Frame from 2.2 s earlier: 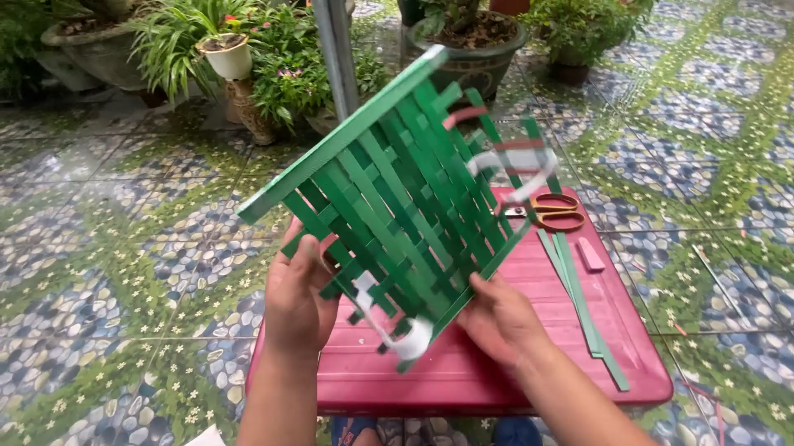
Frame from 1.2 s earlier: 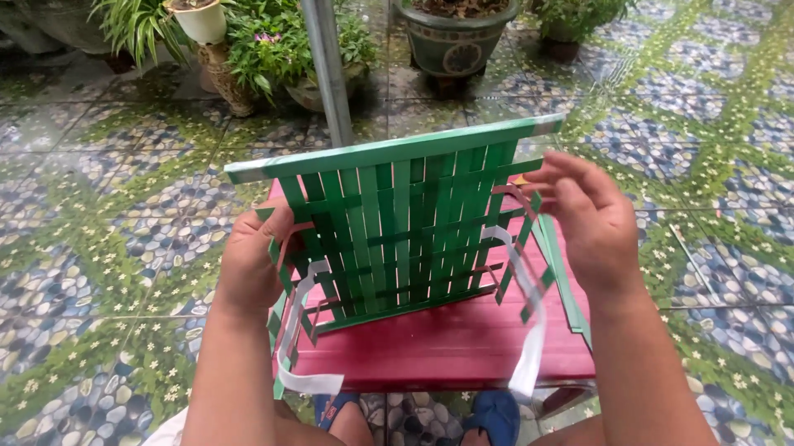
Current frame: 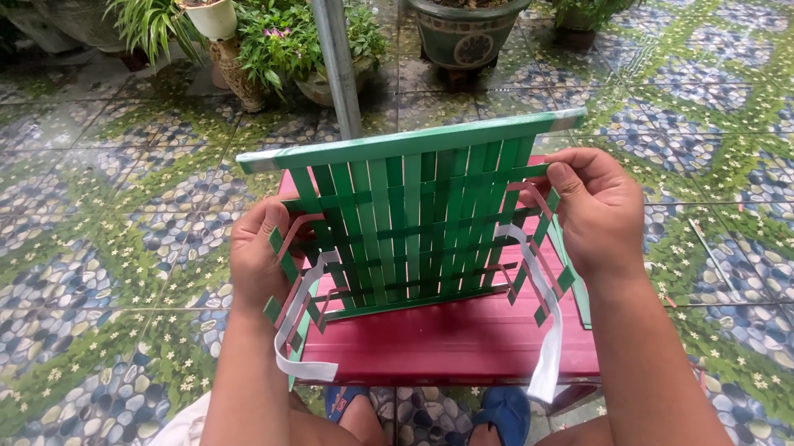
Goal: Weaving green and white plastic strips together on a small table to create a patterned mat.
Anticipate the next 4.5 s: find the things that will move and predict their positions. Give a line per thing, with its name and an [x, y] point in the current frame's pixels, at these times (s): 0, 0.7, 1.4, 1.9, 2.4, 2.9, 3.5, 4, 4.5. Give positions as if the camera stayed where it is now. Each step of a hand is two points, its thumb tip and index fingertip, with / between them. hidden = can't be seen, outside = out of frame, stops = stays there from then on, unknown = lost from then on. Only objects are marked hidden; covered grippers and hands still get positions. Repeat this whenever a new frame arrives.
green woven mat with white and pink strips: [412, 223] [410, 211] [417, 236] [386, 192] [409, 233] [383, 190] [407, 222] [432, 227] [433, 225]
left hand: [275, 204]/[303, 200] [305, 237]/[319, 195] [266, 221]/[301, 203] [381, 236]/[373, 209] [238, 202]/[333, 195] [240, 197]/[283, 177] [311, 194]/[319, 183] [330, 197]/[332, 201] [268, 165]/[294, 154]
right hand: [552, 163]/[545, 165] [517, 222]/[514, 187] [533, 226]/[518, 222] [482, 226]/[479, 204] [551, 206]/[527, 211] [503, 223]/[489, 200] [550, 285]/[549, 287] [624, 179]/[604, 140] [627, 139]/[602, 125]

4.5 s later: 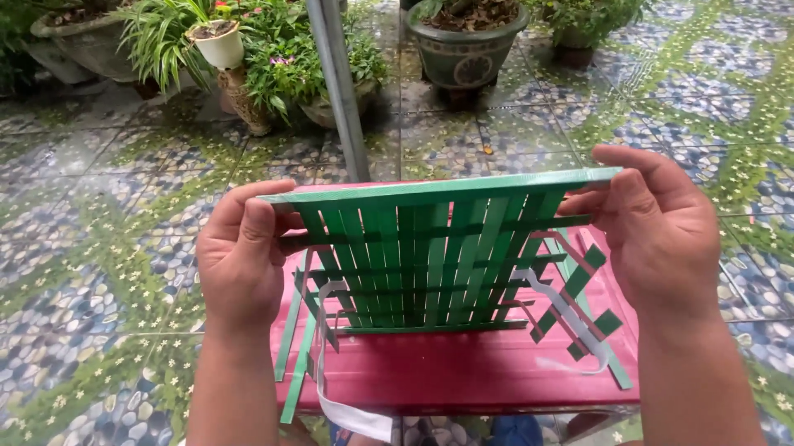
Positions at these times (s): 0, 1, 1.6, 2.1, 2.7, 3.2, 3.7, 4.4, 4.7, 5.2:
left hand: [259, 205]/[287, 191] [288, 235]/[301, 221] [293, 238]/[306, 232] [259, 236]/[305, 229] [285, 238]/[314, 228] [282, 237]/[322, 229] [256, 256]/[327, 252] [319, 310]/[304, 285] [281, 282]/[330, 281] [283, 280]/[337, 293]
right hand: [624, 171]/[598, 155] [579, 214]/[567, 207] [576, 214]/[563, 217] [578, 213]/[566, 219] [601, 214]/[553, 198] [593, 219]/[553, 217] [586, 213]/[548, 235] [542, 246]/[528, 262] [536, 260]/[526, 269] [524, 277]/[524, 269]

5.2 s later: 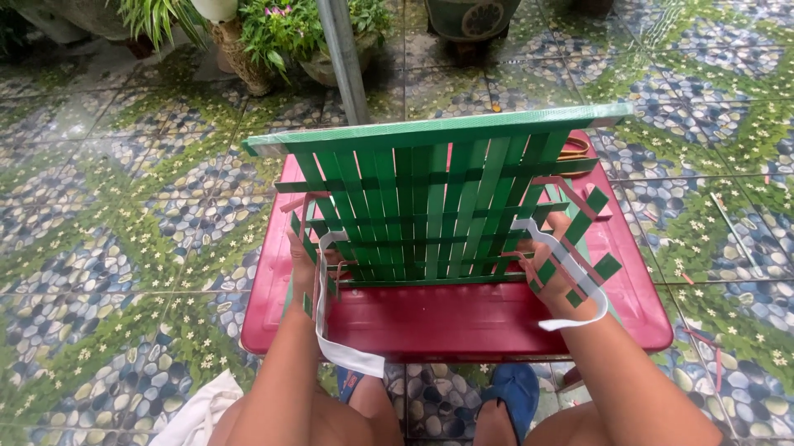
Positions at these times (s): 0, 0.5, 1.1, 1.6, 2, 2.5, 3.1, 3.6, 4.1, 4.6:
green woven mat with white and pink strips: [429, 208] [428, 198] [433, 225] [436, 258] stops
long green plastic strip: [310, 286] [310, 286] [310, 286] [310, 286] [310, 286] [310, 286] [310, 286] [353, 247] [358, 248] [328, 240]
left hand: [285, 229]/[340, 242] [249, 228]/[326, 197] [303, 189]/[336, 183] [329, 207]/[339, 220] [334, 208]/[342, 222] [314, 228]/[305, 225] [322, 269]/[316, 264] [340, 265]/[322, 267] [347, 265]/[325, 268] [303, 221]/[316, 218]
right hand: [527, 226]/[527, 219] [529, 225]/[527, 188] [525, 227]/[520, 195] [543, 235]/[525, 215] [531, 210]/[528, 211] [571, 194]/[562, 197] [593, 177]/[577, 174] [590, 177]/[572, 176] [588, 180]/[570, 178] [638, 193]/[608, 190]

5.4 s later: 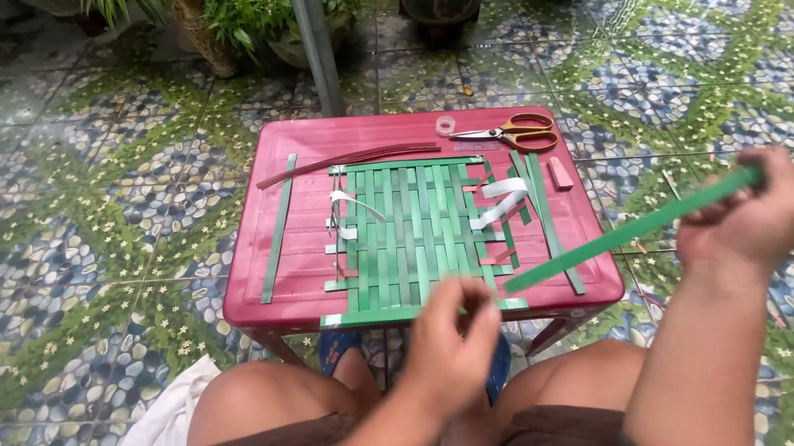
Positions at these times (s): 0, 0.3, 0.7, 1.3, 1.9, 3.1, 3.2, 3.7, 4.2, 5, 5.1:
long green plastic strip: [639, 228] [638, 208] [646, 220] [585, 220] [571, 217] [575, 226] [574, 226] [537, 232] [535, 241] [566, 243] [566, 241]
left hand: [491, 306]/[494, 298] [506, 333]/[495, 308] [451, 306]/[461, 264] [429, 300]/[445, 278] [413, 292]/[439, 271] [468, 284]/[461, 240] [475, 282]/[461, 237] [474, 276]/[461, 234] stops
right hand: [756, 153]/[737, 164] [750, 195]/[733, 198] [744, 207]/[739, 213] [665, 178]/[646, 183] [651, 177]/[634, 183] [631, 193]/[639, 200] [624, 197]/[636, 202] [513, 242]/[520, 222] [506, 244]/[508, 239] [511, 248]/[516, 235] [509, 247]/[508, 236]

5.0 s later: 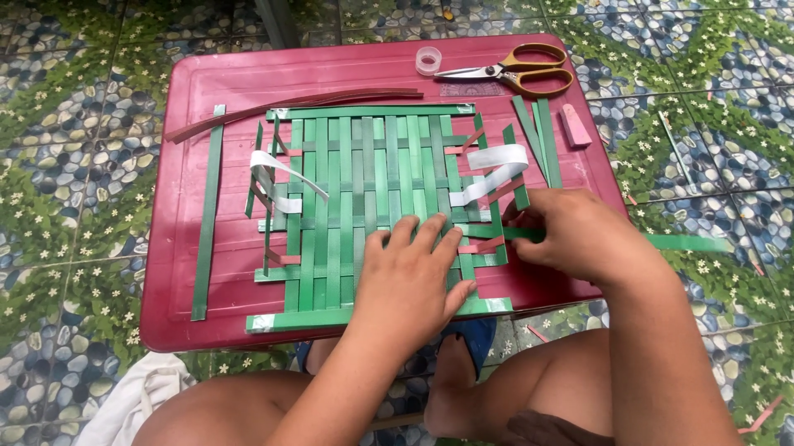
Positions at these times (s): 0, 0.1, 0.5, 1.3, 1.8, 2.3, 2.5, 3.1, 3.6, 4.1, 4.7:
green woven mat with white and pink strips: [376, 209] [376, 209] [376, 209] [376, 209] [376, 209] [376, 209] [376, 209] [376, 209] [376, 209] [351, 196] [340, 196]
long green plastic strip: [593, 238] [592, 234] [600, 233] [583, 237] [563, 229] [551, 229] [553, 230] [560, 225] [555, 226] [529, 234] [512, 242]
left hand: [472, 286]/[456, 230] [470, 286]/[454, 232] [457, 293]/[434, 234] [456, 293]/[433, 234] [452, 291]/[431, 235] [452, 293]/[429, 237] [452, 293]/[431, 239] [475, 310]/[448, 266] [450, 324]/[459, 326] [385, 256]/[402, 253] [377, 255]/[371, 250]
right hand: [522, 245]/[527, 226] [520, 244]/[516, 226] [516, 241]/[514, 227] [509, 244]/[508, 230] [506, 238]/[496, 225] [506, 233]/[500, 224] [508, 235]/[500, 225] [511, 233]/[504, 223] [505, 232]/[501, 219] [470, 239]/[472, 218] [465, 234]/[461, 221]

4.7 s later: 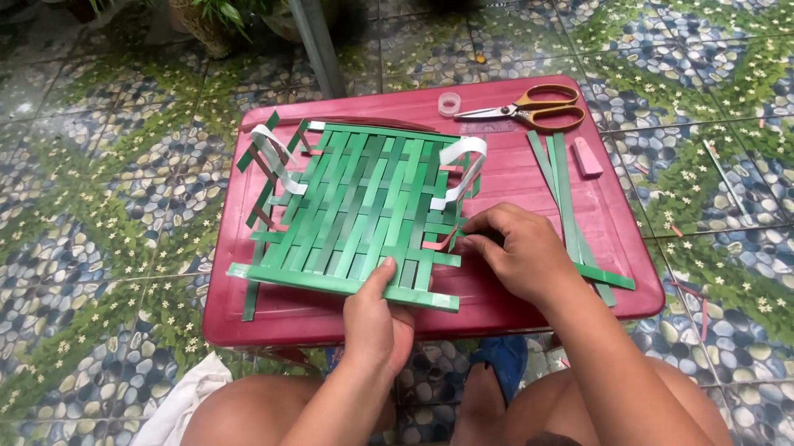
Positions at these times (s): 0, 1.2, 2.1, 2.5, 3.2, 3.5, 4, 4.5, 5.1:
long green plastic strip: [511, 248] [509, 250] [516, 247] [512, 257] [525, 255] [541, 246] [522, 244] [511, 246] [494, 242]
left hand: [391, 255]/[389, 254] [390, 262]/[401, 246] [390, 265]/[399, 244] [390, 265]/[399, 244] [395, 268]/[406, 246] [397, 267]/[407, 246] [398, 269]/[408, 251] [365, 249]/[396, 238] [378, 257]/[400, 247]
right hand: [469, 240]/[466, 229] [466, 238]/[463, 229] [465, 243]/[462, 233] [462, 244]/[459, 236] [471, 252]/[464, 231] [485, 243]/[474, 235] [475, 243]/[468, 237] [478, 245]/[471, 233] [471, 242]/[466, 233]

